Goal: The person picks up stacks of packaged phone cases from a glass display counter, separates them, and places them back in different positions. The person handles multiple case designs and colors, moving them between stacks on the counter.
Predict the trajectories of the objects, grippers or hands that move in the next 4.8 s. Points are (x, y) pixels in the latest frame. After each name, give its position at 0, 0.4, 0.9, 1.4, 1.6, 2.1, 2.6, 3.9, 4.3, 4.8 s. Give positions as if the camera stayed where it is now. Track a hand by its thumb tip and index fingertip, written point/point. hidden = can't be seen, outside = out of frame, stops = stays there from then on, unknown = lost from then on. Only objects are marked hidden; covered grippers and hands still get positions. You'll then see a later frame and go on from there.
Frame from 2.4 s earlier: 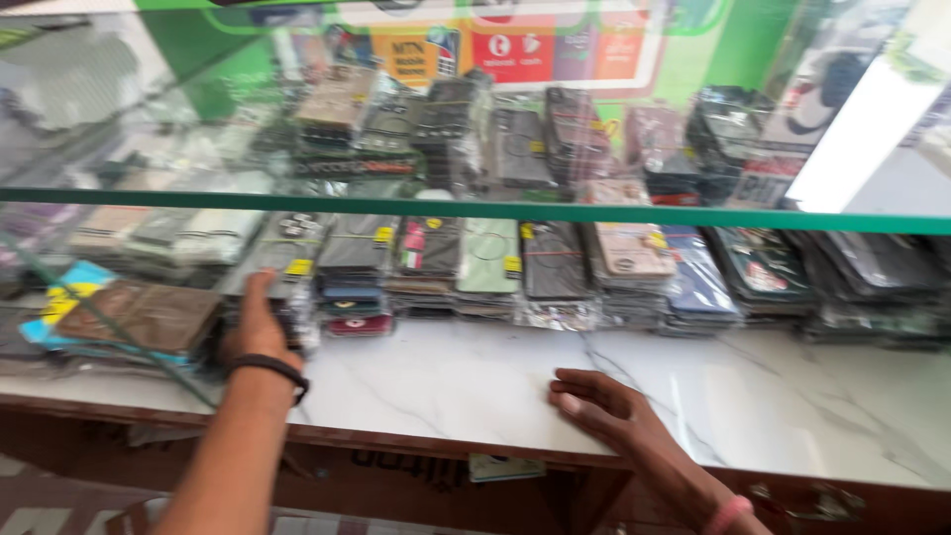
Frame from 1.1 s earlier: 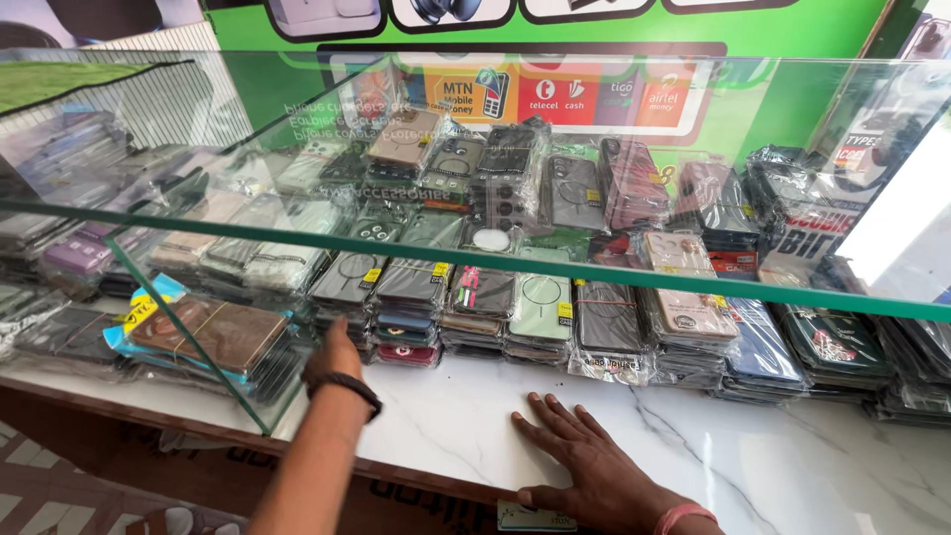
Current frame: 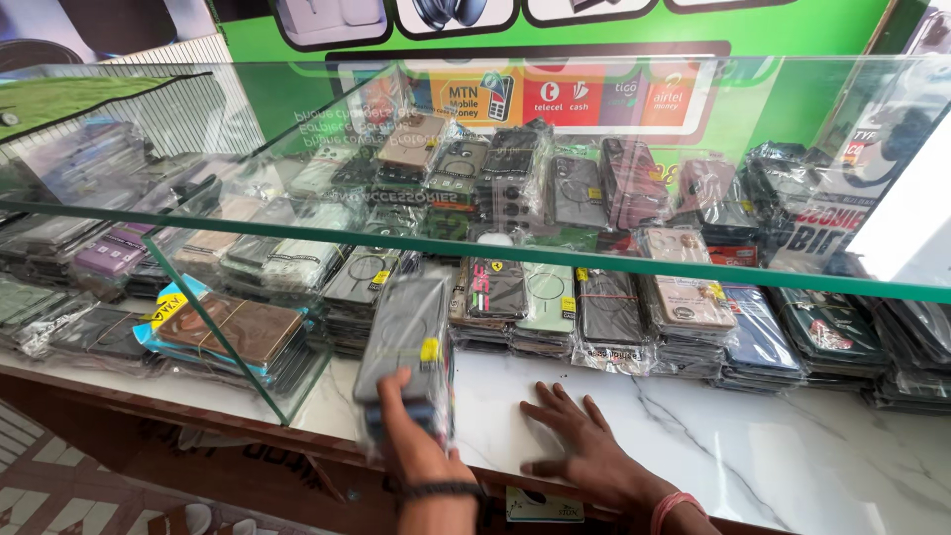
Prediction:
stack of gray ring phone cases: (407, 345) (547, 428) (758, 424) (757, 430) (787, 411) (800, 433) (782, 383) (816, 373) (830, 381) (818, 380)
stack of maroon cartoon phone cases: hidden hidden hidden hidden hidden (901, 426) (947, 446) stops
left hand: (407, 373)/(418, 380) (562, 441)/(526, 423) (773, 458)/(697, 342) (796, 476)/(718, 345) (823, 456)/(757, 365) (821, 470)/(742, 367) (804, 396)/(777, 370) (865, 412)/(807, 376) (825, 374)/(797, 395) (851, 419)/(742, 384)
right hand: (519, 471)/(522, 402) (551, 417)/(534, 444) (755, 426)/(736, 369) (822, 445)/(753, 402) (854, 421)/(775, 395) (877, 423)/(849, 425) (912, 369)/(920, 353) (847, 365)/(796, 365) (835, 372)/(802, 378) (834, 378)/(792, 378)

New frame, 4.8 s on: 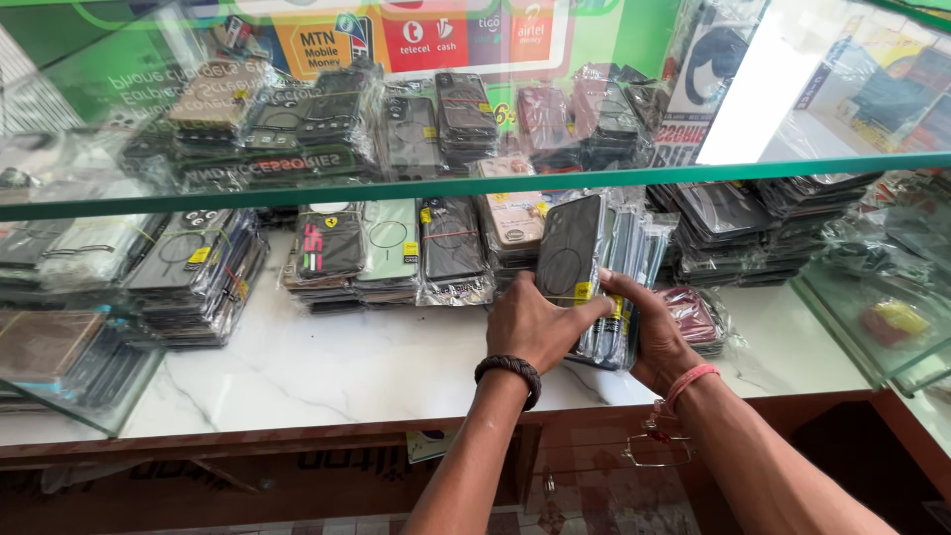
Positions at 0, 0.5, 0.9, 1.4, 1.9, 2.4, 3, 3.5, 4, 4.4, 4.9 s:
stack of gray ring phone cases: (597, 279) (591, 279) (589, 282) (583, 288) (573, 283) (587, 294) (586, 295) (580, 298) (575, 300) (538, 288) (551, 303)
left hand: (610, 307)/(543, 294) (580, 287)/(556, 309) (591, 302)/(552, 291) (587, 318)/(555, 307) (566, 311)/(555, 302) (599, 350)/(538, 295) (615, 355)/(523, 300) (599, 345)/(534, 288) (570, 308)/(517, 282) (488, 285)/(508, 283) (562, 305)/(552, 291)
right hand: (607, 275)/(585, 281) (600, 267)/(578, 281) (602, 270)/(574, 284) (590, 278)/(574, 282) (595, 280)/(585, 281) (621, 269)/(585, 280) (604, 277)/(579, 286) (600, 275)/(577, 280) (599, 273)/(580, 290) (670, 247)/(593, 263) (604, 258)/(567, 280)

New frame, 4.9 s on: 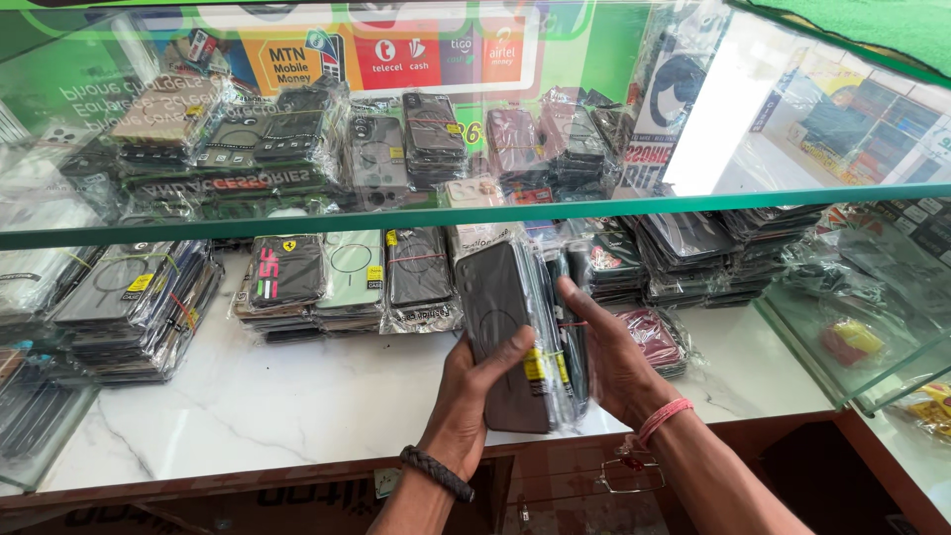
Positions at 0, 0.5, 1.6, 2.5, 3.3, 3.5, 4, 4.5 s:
stack of gray ring phone cases: (517, 334) (518, 346) (491, 353) (447, 353) (416, 357) stops
stack of maroon cartoon phone cases: (649, 342) (649, 342) (649, 342) (649, 342) (612, 364) (614, 365) (611, 334) (618, 352)
left hand: (525, 340)/(518, 321) (545, 365)/(520, 312) (477, 373)/(460, 294) (473, 338)/(486, 311) (562, 412)/(576, 335) (569, 421)/(568, 323) (642, 391)/(583, 306) (611, 382)/(585, 326)
right hand: (569, 288)/(534, 308) (572, 266)/(556, 273) (498, 353)/(506, 320) (598, 338)/(611, 328) (609, 357)/(676, 355) (611, 365)/(661, 345) (622, 354)/(600, 314) (610, 333)/(579, 334)

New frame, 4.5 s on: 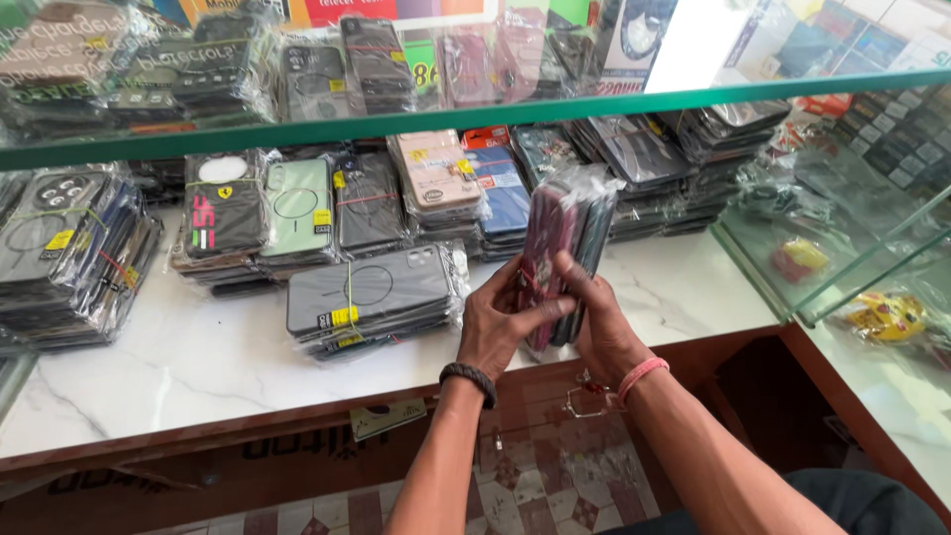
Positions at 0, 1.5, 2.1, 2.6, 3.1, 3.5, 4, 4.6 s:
stack of maroon cartoon phone cases: (562, 265) (567, 255) (574, 266) (579, 278) (596, 276) (582, 258) (569, 254) (542, 269)
left hand: (568, 308)/(543, 256) (548, 299)/(534, 267) (571, 318)/(540, 258) (581, 304)/(545, 266) (598, 343)/(539, 289) (592, 312)/(549, 240) (482, 262)/(450, 194) (354, 307)/(332, 269)
right hand: (566, 260)/(537, 265) (581, 255)/(543, 264) (605, 237)/(566, 239) (582, 247)/(556, 256) (597, 250)/(575, 247) (548, 297)/(545, 254) (566, 286)/(566, 242) (552, 268)/(547, 265)

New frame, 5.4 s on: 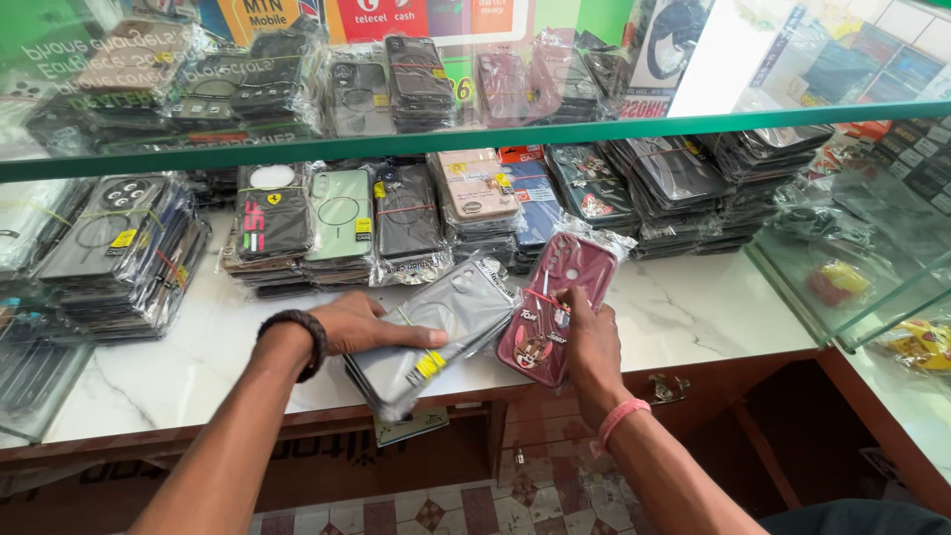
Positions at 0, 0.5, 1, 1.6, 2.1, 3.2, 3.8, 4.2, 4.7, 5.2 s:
stack of gray ring phone cases: (431, 333) (469, 309) (498, 307) (500, 292) (492, 286) (516, 282) (342, 272) (111, 233) (171, 261) (171, 237)
stack of maroon cartoon phone cases: (560, 305) (551, 298) (521, 242) hidden hidden hidden hidden (160, 319) (197, 341) (196, 325)
left hand: (433, 344)/(381, 324) (456, 341)/(460, 306) (503, 363)/(508, 308) (487, 360)/(502, 303) (479, 361)/(488, 305) (481, 336)/(451, 243) (305, 315)/(290, 236) (77, 246)/(104, 265) (156, 255)/(160, 268) (126, 215)/(150, 226)
right hand: (572, 296)/(561, 305) (550, 293)/(547, 284) (572, 250)/(555, 246) (489, 372)/(563, 225) (483, 360)/(545, 240) (520, 322)/(510, 279) (482, 312)/(486, 273) (494, 319)/(503, 302) (499, 317)/(507, 301) (500, 308)/(508, 301)

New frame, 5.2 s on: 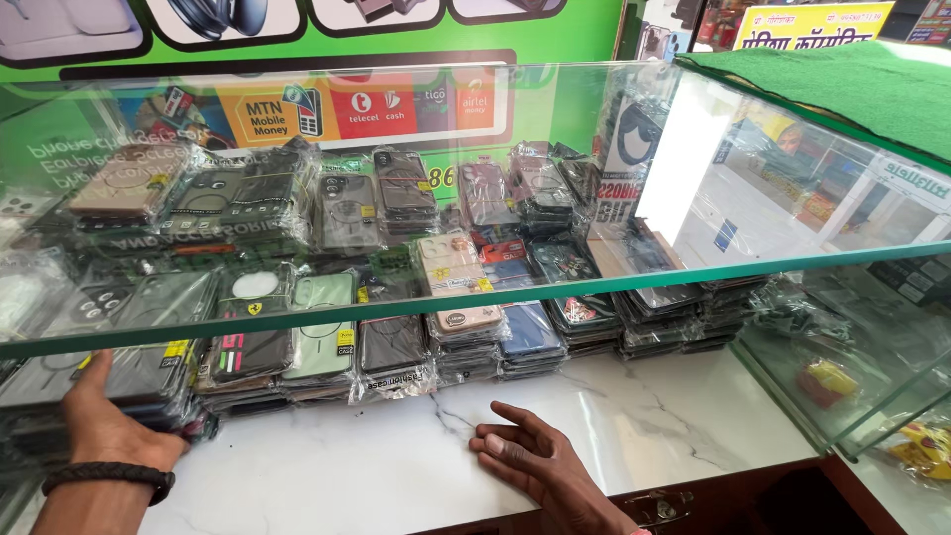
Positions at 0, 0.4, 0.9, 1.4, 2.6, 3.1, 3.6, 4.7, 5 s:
stack of maroon cartoon phone cases: (163, 457) (165, 442) (166, 437) stops
stack of dark green cartoon phone cases: (575, 294) (575, 294) (575, 294) (575, 294) (579, 271) (572, 272) (594, 288) (588, 295) (600, 355)
left hand: (102, 347)/(127, 349) (117, 366)/(18, 396) (251, 395)/(269, 368) (440, 422)/(473, 352) (508, 378)/(521, 339) (517, 369)/(524, 342) (524, 360)/(524, 339) (527, 375)/(534, 331) (527, 377)/(533, 334)
right hand: (489, 433)/(498, 415) (497, 433)/(499, 415) (507, 429)/(501, 415) (530, 415)/(504, 409) (599, 311)/(588, 325) (595, 307)/(579, 338) (610, 331)/(589, 352) (587, 331)/(591, 337) (616, 410)/(618, 394)

